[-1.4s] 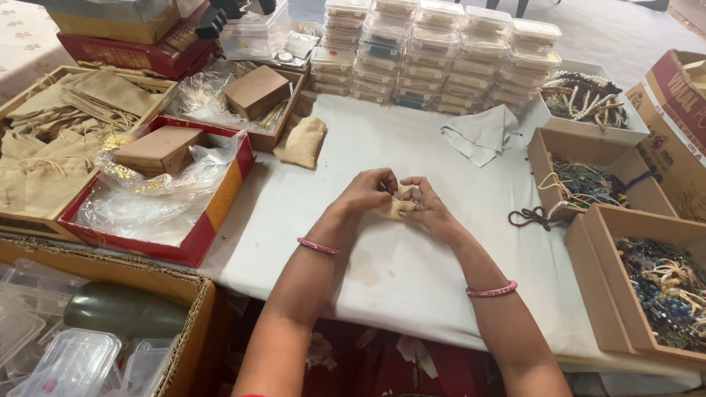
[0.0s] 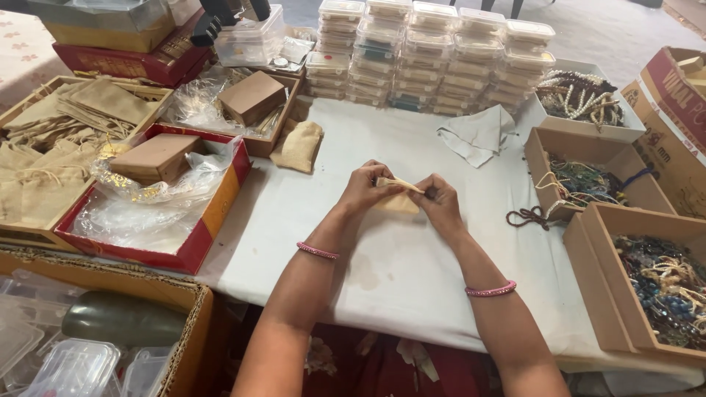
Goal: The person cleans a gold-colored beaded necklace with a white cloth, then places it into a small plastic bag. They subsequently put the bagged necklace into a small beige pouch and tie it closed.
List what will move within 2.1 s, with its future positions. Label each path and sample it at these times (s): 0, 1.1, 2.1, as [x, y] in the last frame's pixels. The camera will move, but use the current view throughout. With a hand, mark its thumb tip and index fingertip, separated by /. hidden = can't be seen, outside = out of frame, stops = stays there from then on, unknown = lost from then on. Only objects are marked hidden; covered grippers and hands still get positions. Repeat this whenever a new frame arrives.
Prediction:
left hand: [403, 190]/[394, 183] [401, 172]/[395, 180] [396, 185]/[391, 182]
right hand: [410, 193]/[415, 193] [408, 192]/[409, 188] [401, 208]/[404, 205]

